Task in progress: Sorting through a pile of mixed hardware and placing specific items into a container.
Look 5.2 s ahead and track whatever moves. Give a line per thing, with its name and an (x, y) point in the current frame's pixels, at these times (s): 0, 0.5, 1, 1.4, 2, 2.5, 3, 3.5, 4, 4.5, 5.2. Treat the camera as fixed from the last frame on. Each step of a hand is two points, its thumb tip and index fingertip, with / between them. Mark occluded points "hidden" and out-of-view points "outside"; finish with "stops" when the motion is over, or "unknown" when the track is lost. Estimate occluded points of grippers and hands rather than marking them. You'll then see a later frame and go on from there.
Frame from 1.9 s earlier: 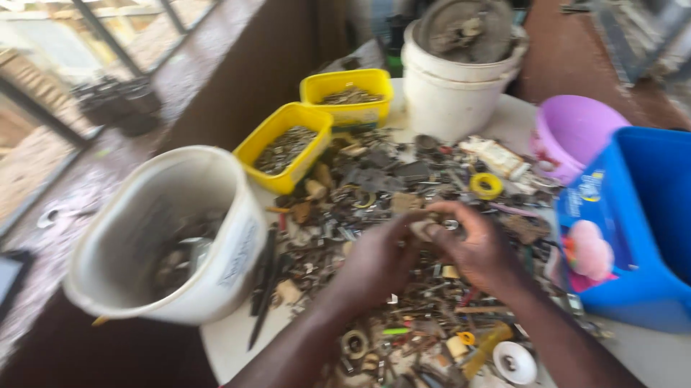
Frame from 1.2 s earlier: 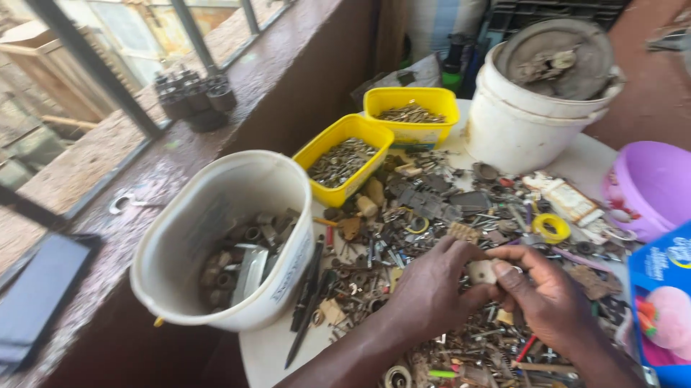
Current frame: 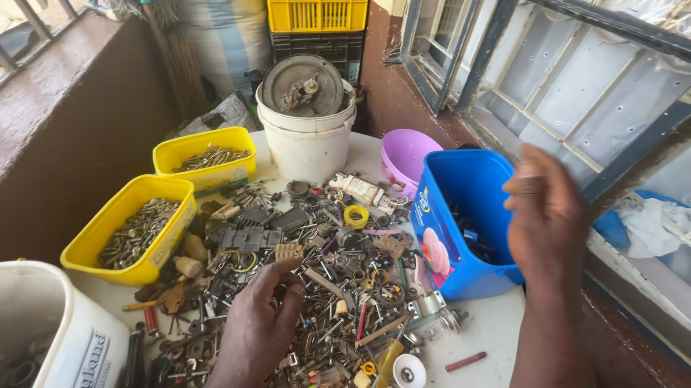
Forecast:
small round metal fitting: (425, 241) (533, 204) hidden hidden hidden hidden hidden hidden hidden hidden hidden
left hand: (297, 288)/(302, 263) (278, 281)/(281, 250) (189, 276)/(199, 247) (203, 280)/(216, 257) (220, 290)/(231, 271) (289, 305)/(285, 295) (265, 291)/(263, 288) (232, 276)/(234, 259) (223, 279)/(222, 260) (254, 298)/(258, 274) (257, 309)/(263, 281)
right hand: (525, 169)/(521, 152) (606, 193)/(518, 160) (396, 234)/(387, 225) (310, 291)/(308, 297) (324, 298)/(310, 298) (332, 277)/(323, 268) (330, 315)/(330, 325) (323, 305)/(319, 298) (305, 327)/(306, 322) (324, 297)/(308, 294) (302, 326)/(293, 320)

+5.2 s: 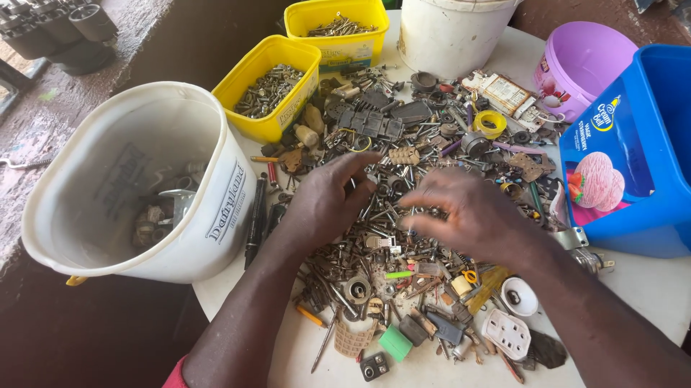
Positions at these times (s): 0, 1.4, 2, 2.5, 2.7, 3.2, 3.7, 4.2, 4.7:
yellow tub of bolts and nuts: (268, 88) (268, 88) (268, 88) (268, 88) (268, 88) (268, 88) (268, 88) (264, 80) (291, 93)
brown perforated board piece: (354, 337) (354, 337) (379, 257) (433, 177) stops
left hand: (369, 186)/(381, 159) (345, 161)/(353, 133) (346, 163)/(354, 136) (348, 162)/(354, 135) (348, 163)/(355, 139) (351, 166)/(363, 146) (274, 275)/(289, 260) (169, 265)/(119, 252) (178, 262)/(123, 259)
right hand: (412, 214)/(402, 206) (382, 268)/(368, 249) (399, 264)/(390, 249) (432, 202)/(433, 176) (376, 293)/(358, 262) (399, 214)/(405, 205) (324, 112)/(331, 112) (283, 83)/(280, 109) (322, 81)/(325, 81)

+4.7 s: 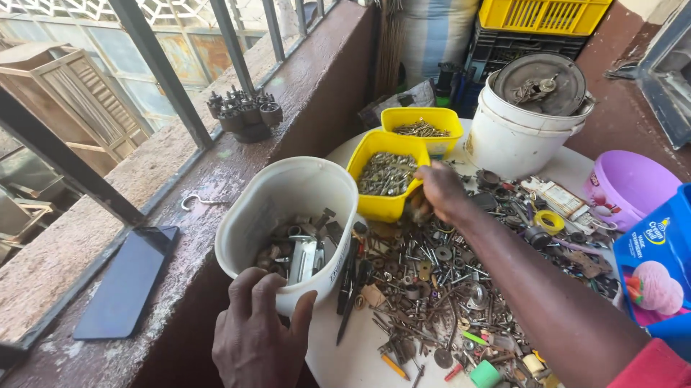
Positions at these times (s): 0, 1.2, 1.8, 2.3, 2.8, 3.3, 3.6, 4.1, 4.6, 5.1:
white Dairyland tub: (287, 233) (343, 168) (357, 155) stops
yellow tub of bolts and nuts: (388, 176) (519, 310) (497, 324) (411, 305) (315, 297) (374, 294) (357, 284) (318, 286) (342, 263) (342, 263)
left hand: (311, 295)/(279, 284) (347, 212)/(328, 187) (322, 270)/(314, 250) (317, 282)/(330, 260) (290, 311)/(290, 265) (314, 290)/(338, 270) (326, 316)/(324, 261) (291, 291)/(290, 254) (363, 323)/(384, 305) (416, 347)/(428, 326)
right hand: (420, 172)/(417, 171) (571, 309)/(545, 282) (546, 326)/(523, 288) (464, 305)/(446, 284) (357, 285)/(348, 279) (412, 273)/(406, 276) (398, 262)/(383, 259) (361, 262)/(364, 253) (454, 317)/(435, 310) (455, 346)/(452, 345)

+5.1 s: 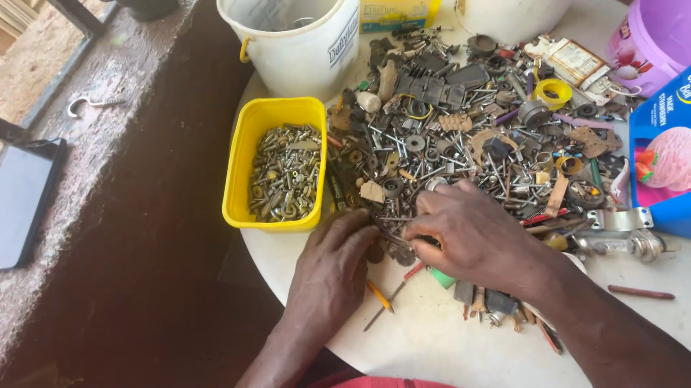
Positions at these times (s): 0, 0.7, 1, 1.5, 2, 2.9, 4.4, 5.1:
purple plastic bowl: (654, 45) (654, 45) (654, 45) (654, 45) (654, 45) (654, 45) (685, 8) outside
left hand: (366, 250)/(379, 227) (342, 257)/(360, 214) (349, 262)/(367, 219) (350, 246)/(360, 204) (358, 243)/(368, 212) (423, 263)/(429, 253) (367, 277)/(349, 260) (363, 280)/(338, 269)
right hand: (415, 245)/(414, 244) (409, 243)/(410, 242) (407, 253)/(413, 253) (454, 200)/(440, 190) (462, 174)/(449, 168) (471, 162)/(453, 153) (618, 55)/(637, 49) (669, 5)/outside

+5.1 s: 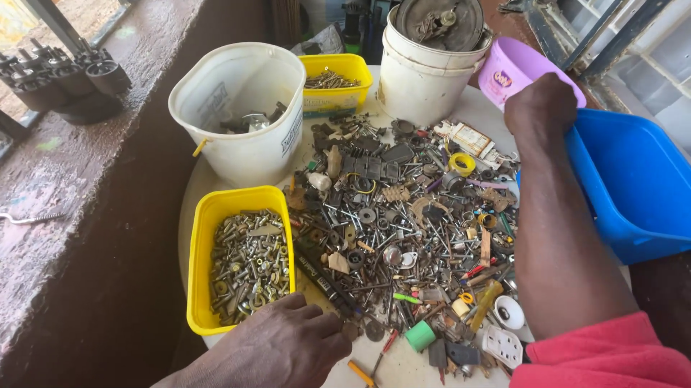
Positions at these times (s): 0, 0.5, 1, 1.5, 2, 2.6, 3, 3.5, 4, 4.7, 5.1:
purple plastic bowl: (524, 73) (509, 112) (507, 120) (532, 105) (507, 117) (534, 103) (542, 99) (566, 29) (401, 269) (377, 290) (427, 329)
left hand: (351, 366)/(323, 359) (346, 357)/(325, 355) (343, 358)/(336, 357) (359, 350)/(347, 353) (341, 347)/(350, 337) (345, 347)/(354, 333) (362, 339)/(355, 339) (375, 352)/(369, 350) (357, 355)/(363, 319) (286, 346)/(292, 328) (310, 371)/(315, 350)
right hand: (521, 106)/(540, 93) (537, 99)/(528, 93) (493, 91)/(504, 99) (486, 125)/(490, 124) (493, 92)/(508, 94) (496, 123)/(498, 116) (488, 127)/(508, 98) (545, 50)/(561, 40) (469, 209)/(447, 216) (413, 214)/(403, 221) (396, 285)/(387, 277)

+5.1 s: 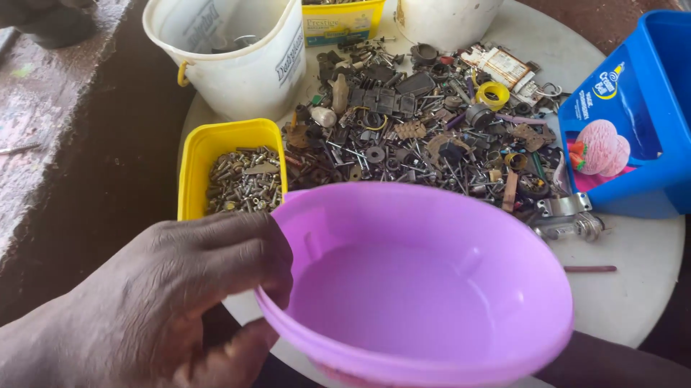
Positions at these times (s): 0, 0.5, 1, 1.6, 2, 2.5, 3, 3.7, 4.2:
purple plastic bowl: (416, 282) (396, 337) (392, 346) (381, 328) (388, 313) stops
green plastic cylinder: hidden hidden (450, 189) hidden hidden hidden hidden hidden (437, 204)
bunch of rusty nails: hidden hidden hidden hidden hidden hidden (398, 190) (409, 247) (349, 314)
left hand: (277, 322)/(288, 298) (318, 375)/(288, 361) (318, 376)/(292, 368) (286, 364)/(276, 353) (320, 365)/(294, 351) (327, 318)/(295, 309) (326, 316)/(293, 308) (334, 262)/(346, 256) (324, 264)/(335, 267)
right hand: (403, 233)/(394, 223) (379, 212)/(396, 211) (420, 193)/(427, 189) (394, 227)/(352, 206) (404, 191)/(396, 188) (394, 189)/(393, 178) (394, 201)/(402, 186) (417, 250)/(420, 255) (410, 171)/(406, 171)

